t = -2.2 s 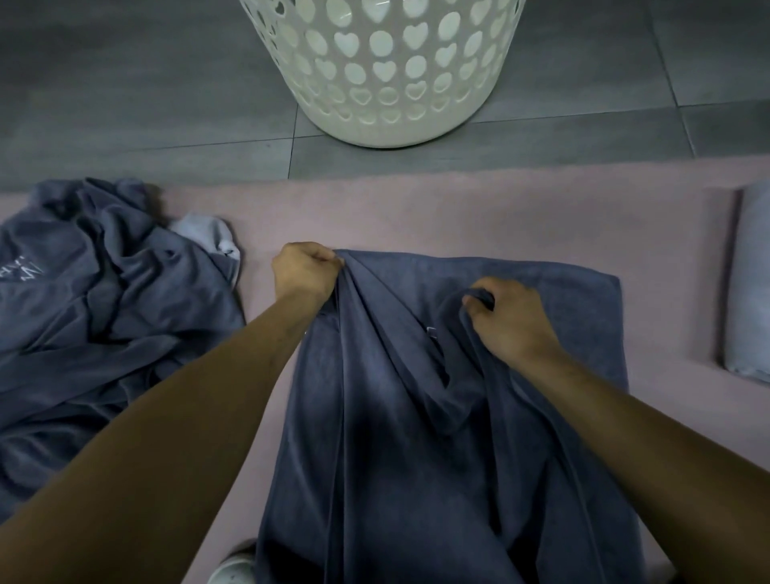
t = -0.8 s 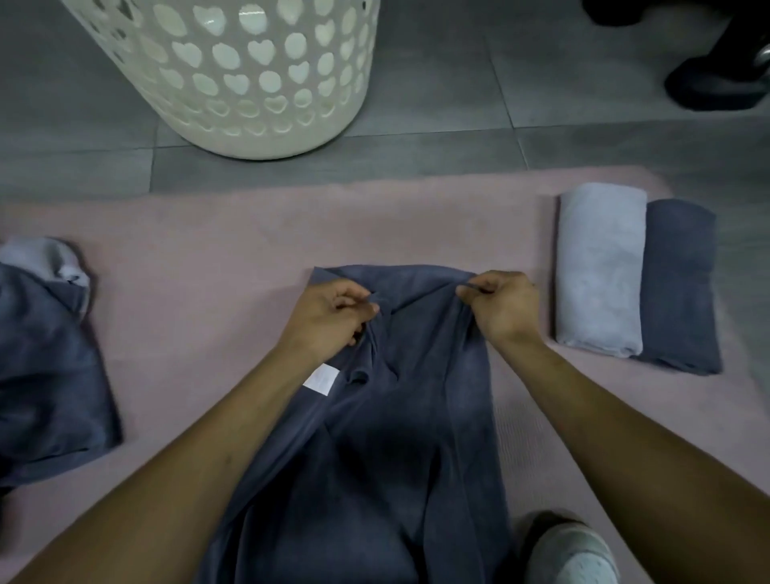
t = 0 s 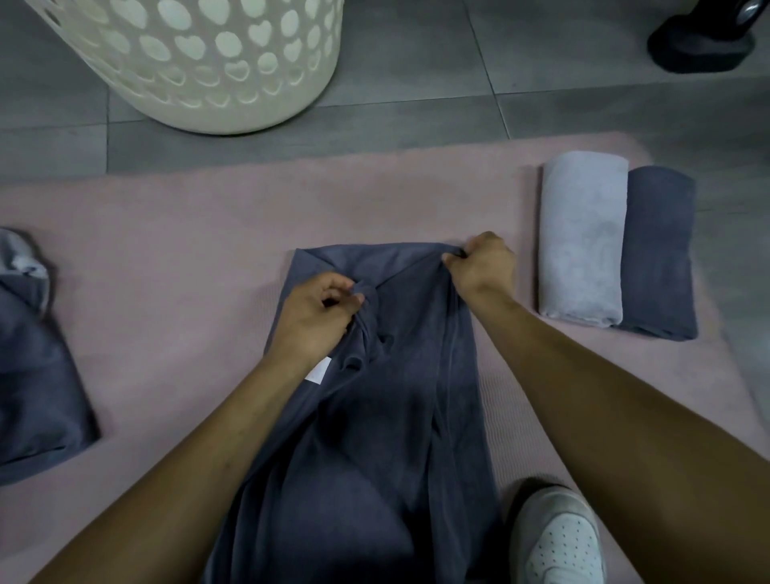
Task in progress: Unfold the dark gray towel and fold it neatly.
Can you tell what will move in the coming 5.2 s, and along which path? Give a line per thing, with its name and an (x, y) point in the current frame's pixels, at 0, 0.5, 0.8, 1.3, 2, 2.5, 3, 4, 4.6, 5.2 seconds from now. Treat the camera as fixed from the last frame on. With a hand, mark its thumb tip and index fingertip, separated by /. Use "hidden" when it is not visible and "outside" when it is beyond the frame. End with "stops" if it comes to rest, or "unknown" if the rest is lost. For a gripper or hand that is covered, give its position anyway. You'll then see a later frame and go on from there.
dark gray towel: (367, 415) (367, 423) (356, 477) hidden hidden outside hidden outside (348, 488) (340, 452)
left hand: (359, 293)/(358, 291) (349, 296)/(351, 297) (298, 296)/(301, 308) unknown
right hand: (448, 250)/(466, 254) (453, 253)/(458, 246) (441, 256)/(448, 262) unknown

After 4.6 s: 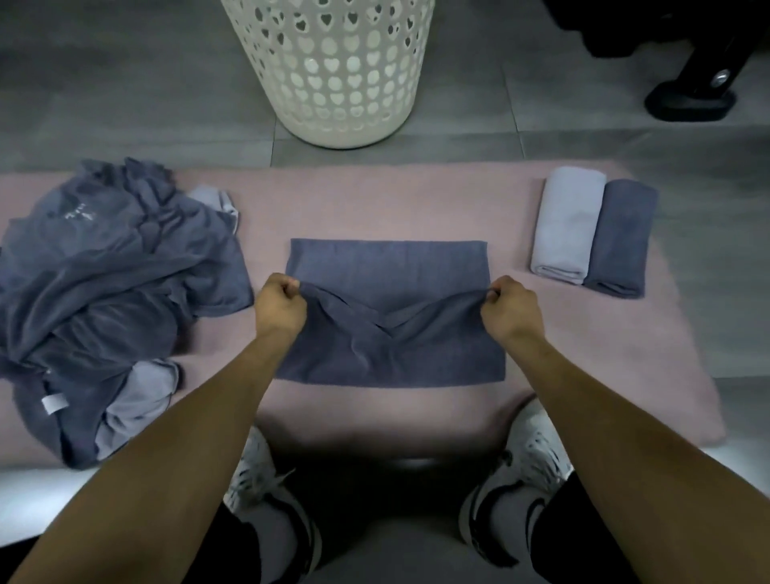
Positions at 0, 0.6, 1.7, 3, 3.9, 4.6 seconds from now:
dark gray towel: (392, 319) (388, 318) (411, 305) (421, 301) (402, 306) (397, 303)
left hand: (285, 298)/(296, 290) (425, 292)/(426, 282) (483, 290)/(480, 284) (477, 247)/(476, 243) (411, 258)/(412, 257) (418, 258)/(419, 254)
right hand: (495, 293)/(493, 293) (487, 283)/(486, 279) (492, 285)/(485, 284) (490, 308)/(488, 312) (481, 317)/(479, 319) (493, 335)/(491, 341)

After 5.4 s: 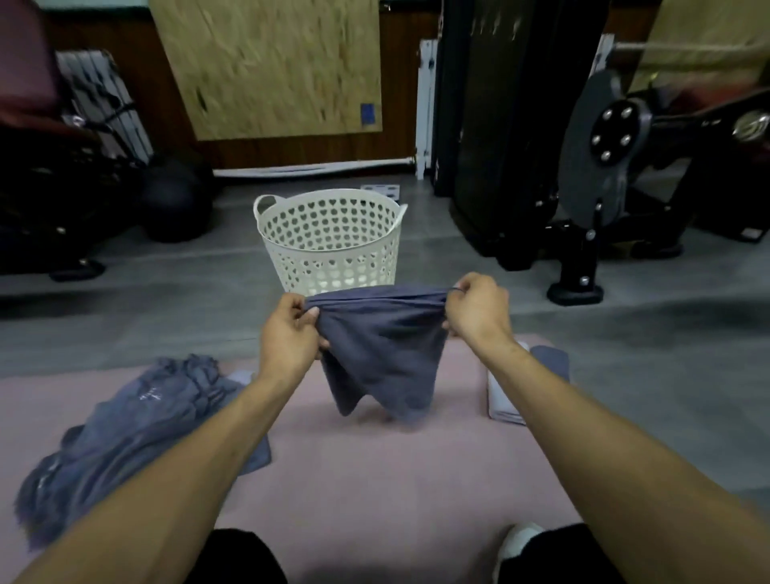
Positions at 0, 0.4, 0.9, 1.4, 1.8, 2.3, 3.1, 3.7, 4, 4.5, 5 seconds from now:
dark gray towel: (383, 347) (382, 419) (383, 422) (401, 454) (403, 450) (396, 422) (380, 443) (396, 473) (397, 463) (370, 322) (387, 535)
left hand: (311, 314)/(314, 317) (307, 332)/(310, 337) (314, 360)/(314, 360) (317, 378)/(327, 372) (329, 371)/(345, 359) (335, 389)/(317, 387) (318, 384)/(306, 384) (320, 410)/(307, 408) (325, 376)/(321, 382) (304, 317)/(311, 313) outside/(313, 583)
right hand: (462, 301)/(447, 306) (461, 325)/(456, 329) (476, 361)/(461, 367) (477, 371)/(478, 373) (494, 360)/(471, 359) (465, 372)/(472, 375) (475, 380)/(455, 383) (459, 395)/(475, 390) (448, 367)/(447, 354) (437, 315)/(429, 324) (466, 557)/(475, 559)

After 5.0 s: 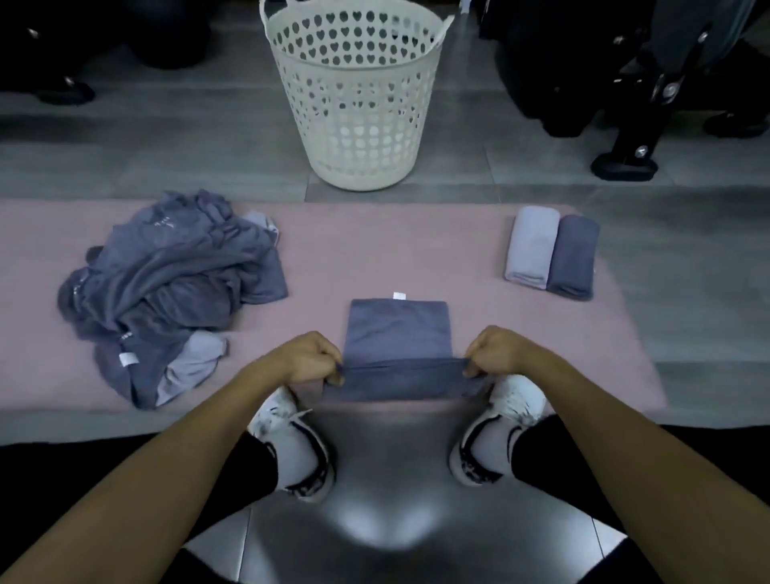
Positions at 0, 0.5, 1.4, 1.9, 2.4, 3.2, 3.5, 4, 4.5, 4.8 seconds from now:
dark gray towel: (399, 352) (398, 340) (406, 339) (400, 342) (398, 340) (398, 341) (396, 344) (398, 373) stops
left hand: (336, 384)/(330, 381) (354, 313)/(350, 311) (387, 329)/(376, 307) (391, 339)/(378, 311) (380, 364)/(377, 335) (357, 385)/(375, 356) (359, 383)/(372, 367) (355, 371)/(360, 360) (355, 359)/(349, 349) (374, 368)/(374, 346)
right hand: (470, 376)/(478, 377) (447, 316)/(457, 327) (431, 318)/(436, 306) (414, 338)/(427, 312) (410, 357)/(413, 334) (428, 408)/(424, 363) (434, 382)/(430, 377) (445, 376)/(447, 375) (436, 357)/(449, 351) (426, 365)/(430, 355)

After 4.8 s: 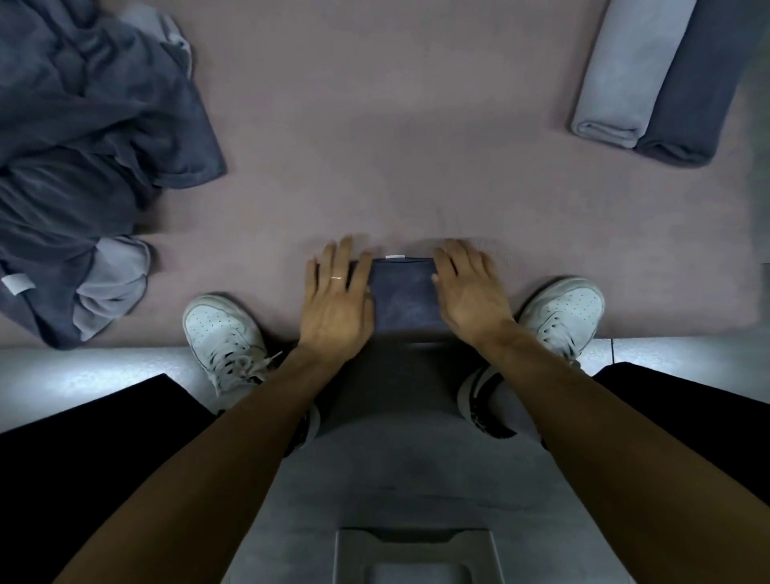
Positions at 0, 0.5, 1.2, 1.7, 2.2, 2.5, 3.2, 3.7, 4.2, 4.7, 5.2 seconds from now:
dark gray towel: (401, 295) (397, 296) (402, 301) (403, 315) (456, 269) (567, 146) (675, 66) (674, 29) (669, 26) (665, 27) (648, 51)
left hand: (361, 293)/(360, 256) (377, 291)/(371, 252) (377, 308)/(383, 257) (377, 333)/(380, 256) (427, 291)/(428, 246) (526, 160)/(522, 107) outside (679, 34)/outside (651, 46)/outside (631, 103)/(645, 63) (587, 37)/(611, 44)
right hand: (437, 283)/(443, 265) (421, 288)/(424, 253) (424, 297)/(433, 264) (434, 319)/(429, 286) (501, 289)/(488, 240) (662, 125)/(656, 85) (711, 68)/(710, 73) (667, 84)/(718, 29) (664, 94)/(677, 70) (639, 149)/(646, 104) (700, 35)/(662, 31)

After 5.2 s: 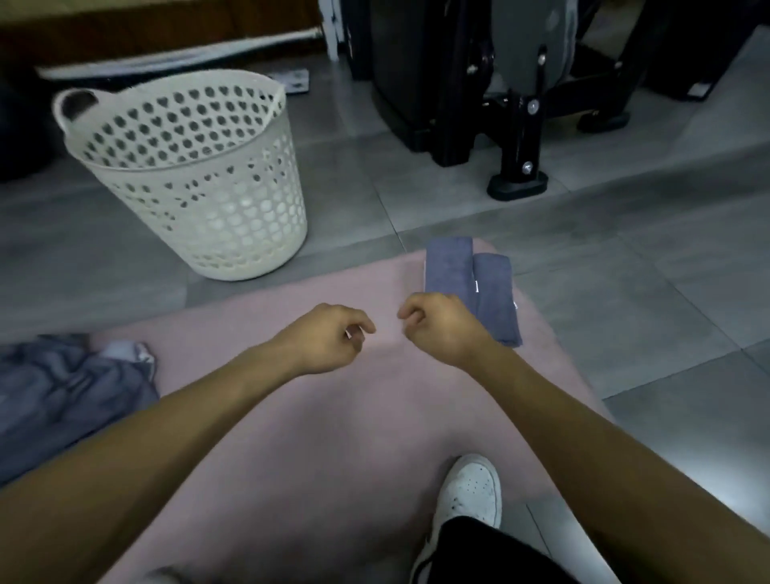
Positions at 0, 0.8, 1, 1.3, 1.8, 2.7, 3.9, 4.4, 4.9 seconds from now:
dark gray towel: (48, 427) (48, 427) (38, 475) (57, 478) (72, 459) (272, 352) (307, 372) (317, 396) (307, 374)
left hand: (355, 337)/(375, 332) outside outside outside outside (220, 345)/(230, 344) (278, 301)/(279, 320) (301, 355)/(288, 337) (233, 318)/(257, 323)
right hand: (414, 319)/(401, 318) (6, 491)/outside (44, 479)/(31, 498) (57, 460)/(43, 473) outside (329, 262)/(312, 276) (372, 301)/(361, 274) (309, 296)/(317, 305) (295, 354)/(311, 326)

